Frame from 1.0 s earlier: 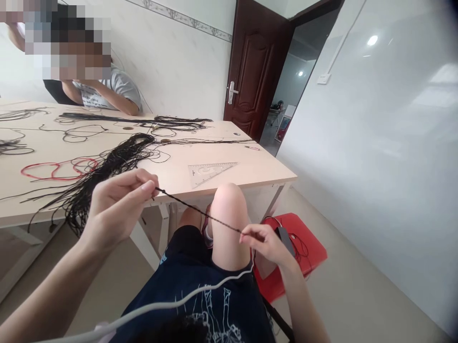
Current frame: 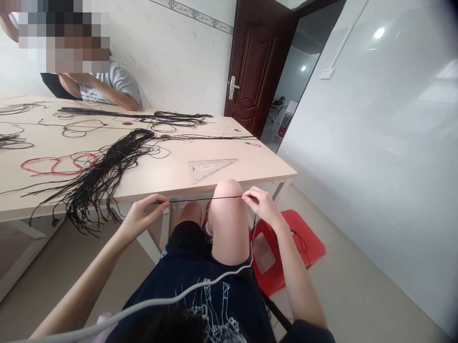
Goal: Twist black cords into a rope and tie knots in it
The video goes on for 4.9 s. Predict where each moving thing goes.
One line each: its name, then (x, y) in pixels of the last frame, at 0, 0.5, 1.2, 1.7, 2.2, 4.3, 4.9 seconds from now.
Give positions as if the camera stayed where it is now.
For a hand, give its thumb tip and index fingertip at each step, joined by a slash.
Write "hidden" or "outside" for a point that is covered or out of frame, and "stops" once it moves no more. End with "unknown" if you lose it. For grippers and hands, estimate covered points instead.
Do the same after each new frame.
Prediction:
twisted black cord: (208, 199) (203, 193) (210, 179) (219, 138) (254, 177) (247, 190) (220, 205)
left hand: (170, 205)/(169, 205) (152, 199)/(152, 198) (126, 106)/(118, 107) unknown
right hand: (244, 197)/(242, 202) (249, 194)/(245, 188) (248, 217)/(244, 216) (255, 208)/(251, 205) (275, 154)/(273, 164) (206, 139)/(214, 150) (191, 185)/(199, 192)

